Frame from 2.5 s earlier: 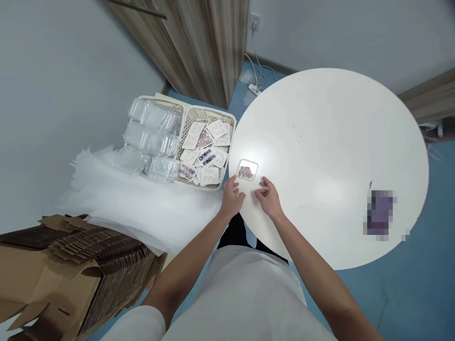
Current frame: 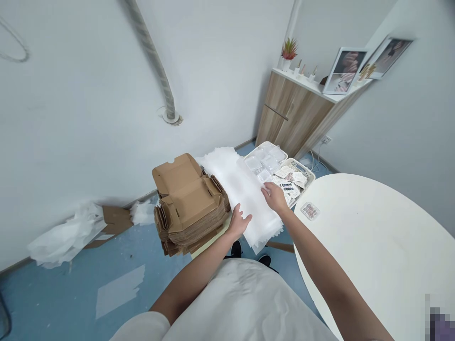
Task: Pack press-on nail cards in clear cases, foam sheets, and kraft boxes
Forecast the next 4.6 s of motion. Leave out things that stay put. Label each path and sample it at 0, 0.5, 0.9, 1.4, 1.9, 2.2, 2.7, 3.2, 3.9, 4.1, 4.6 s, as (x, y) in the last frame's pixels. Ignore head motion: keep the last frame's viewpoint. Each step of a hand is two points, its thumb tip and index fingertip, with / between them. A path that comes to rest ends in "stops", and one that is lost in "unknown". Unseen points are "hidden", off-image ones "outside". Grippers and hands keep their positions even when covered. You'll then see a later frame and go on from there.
clear case of press-on nails: (310, 211) (310, 211) (310, 211) (310, 211) (310, 211) (310, 211) (310, 211) (316, 215) (365, 295) (366, 294) (374, 301)
white foam sheet: (245, 194) (295, 204) (350, 261) (363, 288) (359, 283) (357, 279) stops
left hand: (250, 215)/(240, 203) (277, 216)/(274, 213) (320, 253)/(317, 240) (333, 271)/(334, 269) (337, 287)/(343, 277) (337, 285)/(343, 272) (313, 228)/(309, 215) (305, 220)/(306, 210) (341, 292)/(348, 285) (341, 291)/(345, 281) (335, 306)/(337, 294)
right hand: (263, 189)/(262, 189) (319, 221)/(318, 216) (375, 299)/(389, 297) (385, 317)/(388, 309) (367, 314)/(370, 300) (372, 309)/(372, 296) (345, 256)/(343, 248) (318, 227)/(321, 220) (368, 318)/(364, 302) (366, 315)/(362, 297) (354, 316)/(344, 312)

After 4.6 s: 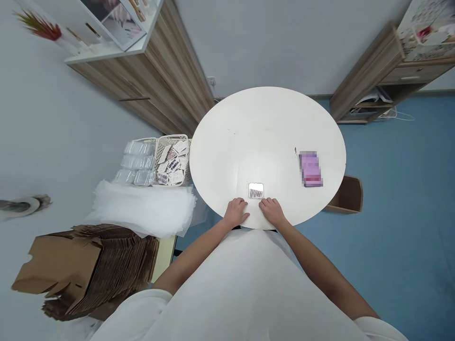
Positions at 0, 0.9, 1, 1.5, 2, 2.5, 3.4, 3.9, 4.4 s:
white foam sheet: (257, 183) (258, 182) (258, 182) (258, 182) (257, 191) (255, 191) (256, 192) (256, 193) (261, 185)
left hand: (248, 214)/(248, 205) (248, 198)/(249, 199) (248, 198)/(248, 199) (249, 201)/(251, 203) (254, 210)/(254, 202) (252, 194)/(253, 191) (258, 207)/(257, 196) (252, 205)/(255, 195) (254, 198)/(262, 189)
right hand: (265, 207)/(261, 209) (269, 200)/(269, 204) (269, 200)/(268, 200) (260, 208)/(261, 203) (257, 209)/(258, 204) (261, 190)/(262, 193) (267, 189)/(271, 182) (270, 194)/(273, 188) (275, 188)/(277, 188)

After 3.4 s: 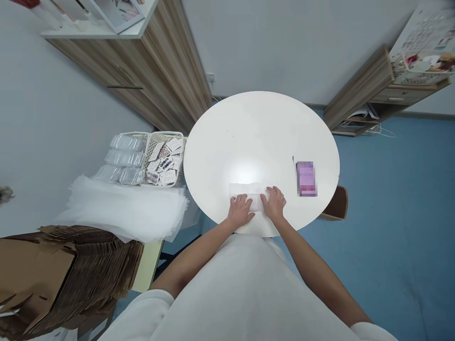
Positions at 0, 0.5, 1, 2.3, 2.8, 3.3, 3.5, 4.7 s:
white foam sheet: (252, 198) (252, 199) (258, 191) (248, 193) (254, 190) (254, 191) (253, 192) (254, 195)
left hand: (254, 214)/(253, 202) (247, 211)/(251, 201) (250, 204)/(258, 195) (243, 199)/(228, 199) (255, 202)/(254, 198) (260, 217)/(264, 207) (250, 210)/(253, 201) (252, 201)/(252, 199)
right hand: (264, 196)/(268, 189) (266, 201)/(269, 194) (272, 196)/(273, 196) (257, 203)/(254, 190) (257, 203)/(254, 190) (257, 195)/(256, 191) (258, 196)/(257, 192) (256, 202)/(256, 203)

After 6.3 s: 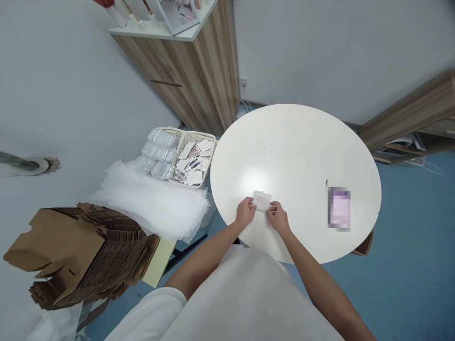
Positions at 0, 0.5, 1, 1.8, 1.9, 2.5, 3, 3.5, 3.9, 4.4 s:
white foam sheet: (262, 201) (229, 171) (227, 166) stops
kraft cardboard mailer box: (53, 246) (53, 246) (53, 246) (53, 246) (53, 246) (53, 246) (65, 247) (74, 243) (57, 243) (48, 244)
left hand: (255, 206)/(254, 200) (224, 180)/(222, 172) (222, 177)/(221, 169) (221, 188)/(222, 182) (220, 209)/(222, 203) (151, 284)/(152, 270) (84, 280)/(84, 269) (86, 273)/(90, 263) (65, 284)/(76, 275) (64, 285)/(73, 271)
right hand: (268, 211)/(270, 204) (232, 183)/(237, 173) (229, 179)/(235, 169) (238, 196)/(243, 188) (240, 209)/(242, 203) (176, 241)/(173, 236) (97, 253)/(92, 245) (81, 236)/(85, 226) (58, 238)/(68, 220) (29, 254)/(44, 229)

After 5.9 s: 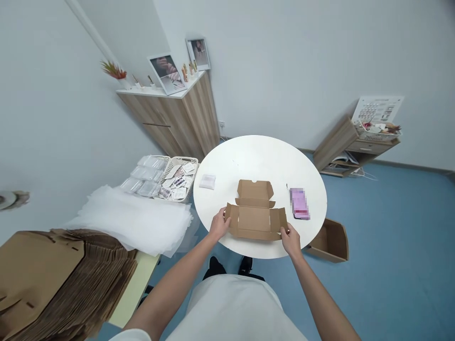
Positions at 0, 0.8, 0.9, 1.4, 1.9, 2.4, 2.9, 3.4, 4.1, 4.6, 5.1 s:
kraft cardboard mailer box: (255, 212) (255, 204) (255, 204) (256, 205) (257, 205) (254, 202) stops
left hand: (229, 219)/(229, 209) (241, 229)/(242, 215) (242, 237)/(246, 226) (241, 228)/(247, 228) (247, 232)/(252, 201) (248, 228)/(251, 200) (239, 218)/(228, 202) (233, 223)/(234, 214) (235, 215)/(234, 213) (244, 222)/(238, 206) (246, 230)/(247, 202)
right hand: (283, 228)/(279, 224) (278, 218)/(287, 212) (277, 212)/(284, 206) (269, 202)/(268, 195) (272, 203)/(266, 199) (258, 224)/(260, 201) (258, 228)/(255, 203) (257, 228)/(256, 204) (256, 235)/(252, 207) (256, 232)/(252, 206) (265, 223)/(272, 206)

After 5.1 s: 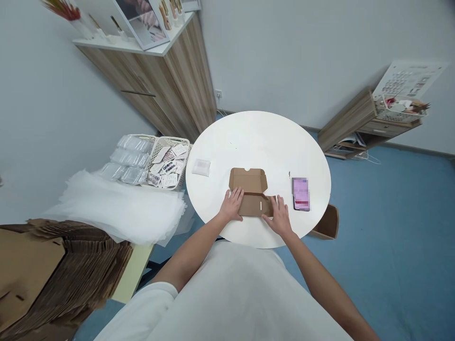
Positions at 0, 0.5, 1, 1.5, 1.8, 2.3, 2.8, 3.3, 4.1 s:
kraft cardboard mailer box: (249, 194) (249, 193) (248, 193) (250, 191) (252, 190) (256, 187) (257, 184) stops
left hand: (243, 221)/(244, 191) (246, 222)/(244, 192) (248, 223)/(245, 192) (234, 210)/(230, 199) (235, 210)/(235, 203) (241, 210)/(239, 198) (245, 211)/(238, 195) (237, 206)/(226, 192) (197, 169)/(195, 166)
right hand: (263, 215)/(271, 197) (272, 209)/(268, 201) (263, 205)/(265, 199) (264, 207)/(264, 203) (265, 206)/(265, 199) (265, 208)/(268, 201) (265, 207)/(272, 196) (269, 204)/(273, 191) (207, 175)/(214, 173)

